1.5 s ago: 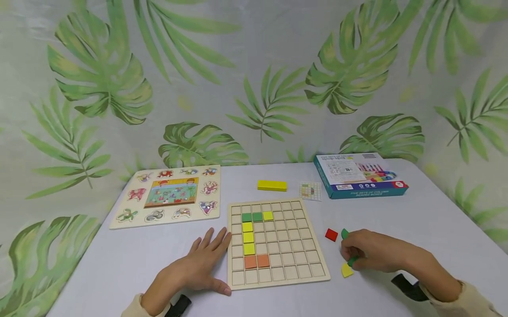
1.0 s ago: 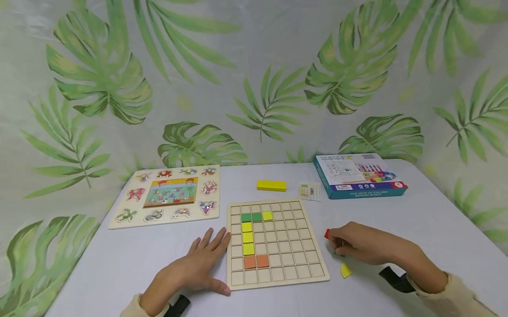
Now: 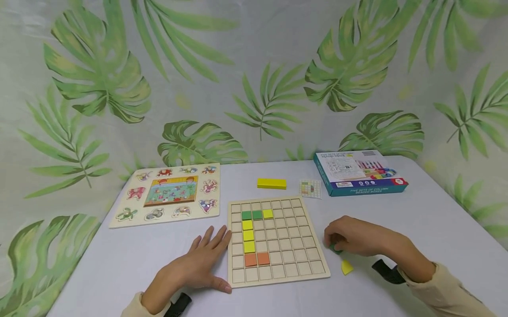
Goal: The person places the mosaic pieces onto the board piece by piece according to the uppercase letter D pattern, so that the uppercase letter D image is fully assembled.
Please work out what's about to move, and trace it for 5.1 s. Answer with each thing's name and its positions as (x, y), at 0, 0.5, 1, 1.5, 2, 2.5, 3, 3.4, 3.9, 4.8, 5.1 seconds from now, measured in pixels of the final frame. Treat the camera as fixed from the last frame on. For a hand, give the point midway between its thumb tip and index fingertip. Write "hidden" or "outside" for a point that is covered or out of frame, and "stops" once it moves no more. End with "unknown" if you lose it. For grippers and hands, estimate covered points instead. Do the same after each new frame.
yellow quarter-circle tile: (347, 268) (347, 268) (346, 268) (333, 256) (301, 241) (278, 242) (276, 249) (278, 250) (275, 256) stops
right hand: (332, 248) (340, 265) (344, 272) (335, 255) (302, 237) (279, 241) (277, 250) (280, 253) (280, 254) (284, 249) (300, 245)

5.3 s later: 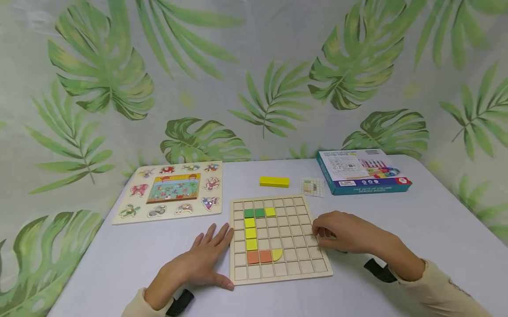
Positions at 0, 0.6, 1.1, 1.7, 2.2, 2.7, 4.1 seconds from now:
green quarter-circle tile: hidden (342, 247) (342, 245) (332, 232) (316, 230) (301, 232) (287, 235)
right hand: (318, 240) (340, 249) (342, 250) (331, 232) (315, 228) (300, 233) (287, 235)

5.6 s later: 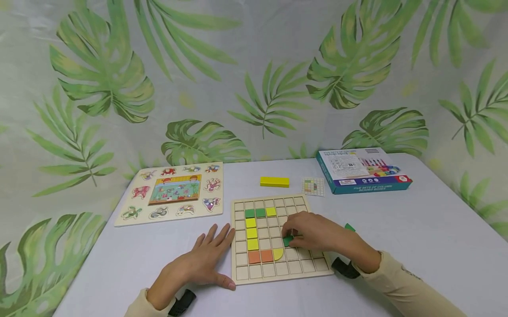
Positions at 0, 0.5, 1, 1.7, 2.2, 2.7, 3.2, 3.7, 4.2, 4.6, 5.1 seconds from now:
red square tile: hidden hidden hidden (336, 230) (336, 230) (337, 231) (337, 230) (337, 231) (336, 231) (335, 230) (327, 224)
right hand: (289, 242) (288, 241) (292, 238) (332, 235) (339, 234) (339, 234) (337, 235) (337, 235) (335, 235) (334, 234) (326, 228)

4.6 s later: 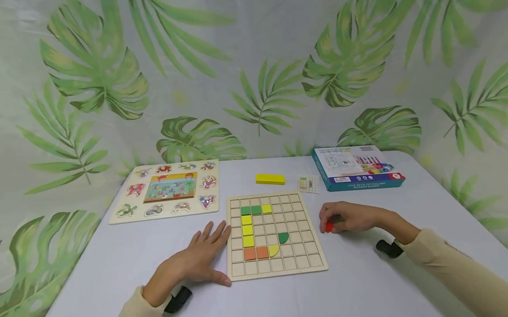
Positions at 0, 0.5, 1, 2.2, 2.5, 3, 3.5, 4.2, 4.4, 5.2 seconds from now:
red square tile: (329, 226) (322, 221) (312, 214) (282, 227) stops
green quarter-circle tile: (343, 226) (343, 226) (343, 226) (343, 226) (343, 226) (343, 226) (343, 226) (343, 226) (343, 224) (337, 217)
right hand: (329, 231) (321, 225) (310, 219) (282, 229) (282, 227) (286, 226) (312, 225) (341, 226) (342, 226) (337, 220)

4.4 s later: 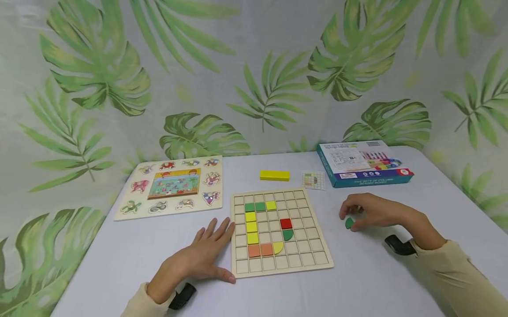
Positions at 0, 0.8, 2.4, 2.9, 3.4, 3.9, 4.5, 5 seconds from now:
green quarter-circle tile: (349, 223) (343, 215) (305, 203) (290, 207) (285, 212) stops
right hand: (348, 224) (343, 218) (306, 203) (292, 209) (287, 214) stops

